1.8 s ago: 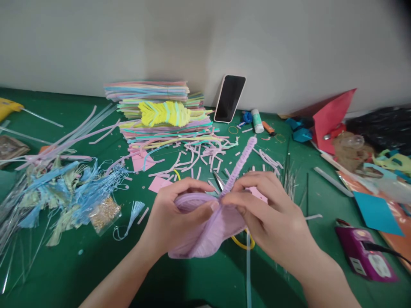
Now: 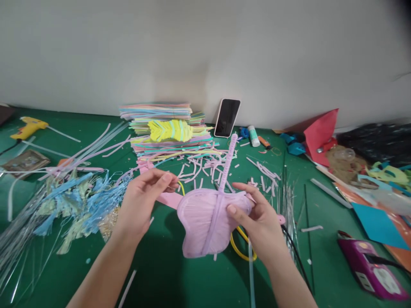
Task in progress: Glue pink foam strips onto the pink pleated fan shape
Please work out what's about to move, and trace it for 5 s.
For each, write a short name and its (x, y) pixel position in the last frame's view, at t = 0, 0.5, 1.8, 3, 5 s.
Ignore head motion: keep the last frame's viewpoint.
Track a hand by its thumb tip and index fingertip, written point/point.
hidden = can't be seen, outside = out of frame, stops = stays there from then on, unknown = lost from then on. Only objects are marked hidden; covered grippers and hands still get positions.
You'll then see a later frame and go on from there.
pink pleated fan with handle: (212, 221) (205, 212) (202, 195) (194, 196) (193, 207)
left hand: (172, 175)/(174, 181) (197, 210)/(198, 198) (187, 202)/(209, 189) (201, 204)/(216, 202) (182, 205)/(189, 207)
right hand: (229, 207)/(232, 186) (226, 197)/(237, 175) (275, 223)/(252, 226) (218, 209)/(212, 208) unknown

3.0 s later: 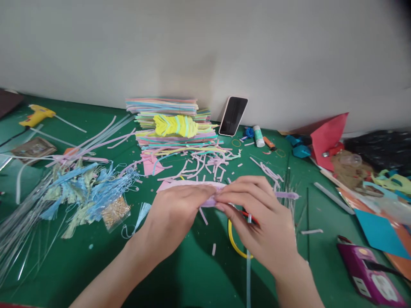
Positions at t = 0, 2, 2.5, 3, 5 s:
pink pleated fan with handle: (199, 190) (196, 201) (197, 202) (201, 205) (184, 198)
left hand: (206, 197)/(220, 197) (186, 198)/(192, 200) unknown

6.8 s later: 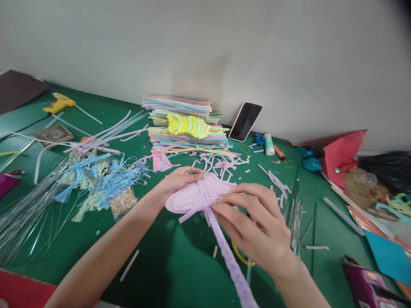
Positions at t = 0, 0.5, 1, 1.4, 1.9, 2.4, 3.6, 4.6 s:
pink pleated fan with handle: (204, 193) (199, 192) (203, 188) (213, 177) (202, 170) (186, 166) (186, 179) (225, 181)
left hand: (208, 177)/(205, 174) (198, 161)/(194, 156) (201, 150)/(197, 141) (211, 162)/(199, 144) (211, 186)/(197, 163) (204, 180)/(191, 173) (210, 186)/(197, 170) (209, 193)/(202, 176)
right hand: (224, 208)/(216, 210) (242, 206)/(241, 208) (217, 220)/(215, 225) (219, 208)/(217, 207) (237, 203)/(232, 202) (226, 210)/(220, 212) (222, 198)/(221, 193) (230, 203)/(228, 204)

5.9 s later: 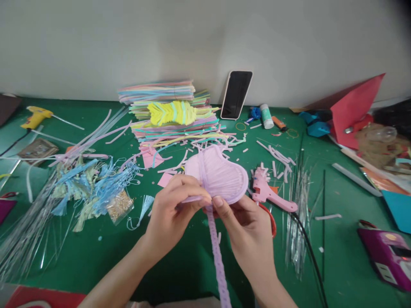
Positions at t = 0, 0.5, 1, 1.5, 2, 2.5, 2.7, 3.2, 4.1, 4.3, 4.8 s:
pink pleated fan with handle: (207, 175) (206, 170) (208, 162) (208, 159) (210, 160) (215, 159) (225, 159) (220, 158) (218, 163) (219, 161) (195, 167)
left hand: (206, 198)/(211, 202) (198, 199)/(199, 202) (197, 199)/(193, 203) (199, 197)/(194, 206) (200, 196)/(196, 203) (201, 198)/(198, 203) (199, 201)/(184, 177) (202, 202)/(201, 210) (185, 202)/(186, 216) (185, 195)/(184, 208) (186, 183)/(189, 172)
right hand: (216, 201)/(210, 194) (216, 198)/(212, 196) (215, 200)/(212, 196) (211, 198)/(207, 194) (208, 197)/(206, 197) (208, 196)/(209, 183) (215, 193)/(215, 188) (213, 195)/(211, 197) (210, 200)/(211, 199) (210, 198)/(212, 200) (206, 203)/(198, 200)

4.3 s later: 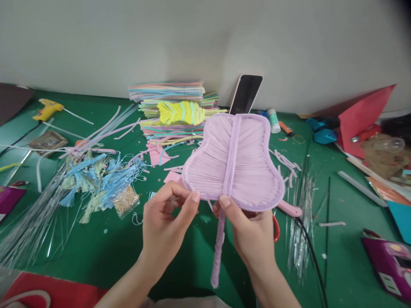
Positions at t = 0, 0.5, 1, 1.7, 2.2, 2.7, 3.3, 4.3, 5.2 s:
pink pleated fan with handle: (232, 161) (207, 166) (210, 160) (212, 171) (196, 171) (193, 232) (200, 214) (197, 218) (196, 222)
scissors with red and yellow handles: (249, 206) (249, 206) (249, 206) (249, 206) (249, 206) (249, 206) (249, 206) (247, 217) (239, 215)
left hand: (197, 192)/(195, 204) (198, 181)/(199, 170) (204, 187)/(205, 195) (190, 178)/(204, 179) (183, 188)/(181, 169) (202, 225)/(208, 204) (203, 194)/(197, 186) (202, 201)/(201, 191) (202, 205)/(203, 196)
right hand: (220, 196)/(222, 198) (216, 201)/(208, 198) (211, 196)/(209, 200) (221, 190)/(213, 201) (224, 206)/(222, 198) (227, 204)/(218, 202) (283, 231)/(266, 218) (271, 236)/(259, 219) (263, 232)/(248, 223)

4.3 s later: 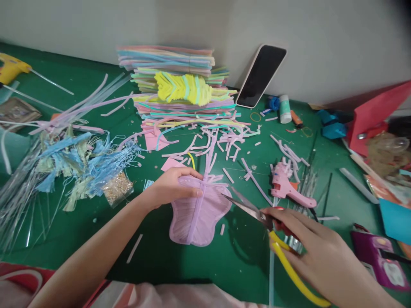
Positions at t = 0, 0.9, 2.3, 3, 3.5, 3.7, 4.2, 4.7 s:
pink pleated fan with handle: (198, 210) (197, 215) (201, 218) (199, 220) (200, 223) (198, 225) (198, 229) (200, 228)
scissors with red and yellow handles: (262, 217) (249, 213) (259, 214) (254, 211) (253, 204) (253, 207) (253, 215) (253, 211)
left hand: (204, 193)/(202, 181) (204, 198)/(204, 187) (206, 204)/(208, 193) (206, 204)/(206, 194) (209, 202)/(206, 192) (207, 204)/(206, 195) (209, 209)/(207, 199) (209, 207)/(206, 198)
right hand: (275, 232)/(264, 214) (266, 226)/(250, 216) (294, 232)/(267, 216) (282, 216)/(267, 215) (270, 198)/(264, 204) (269, 199)/(264, 206) (260, 217)/(269, 216) (256, 213)/(260, 209)

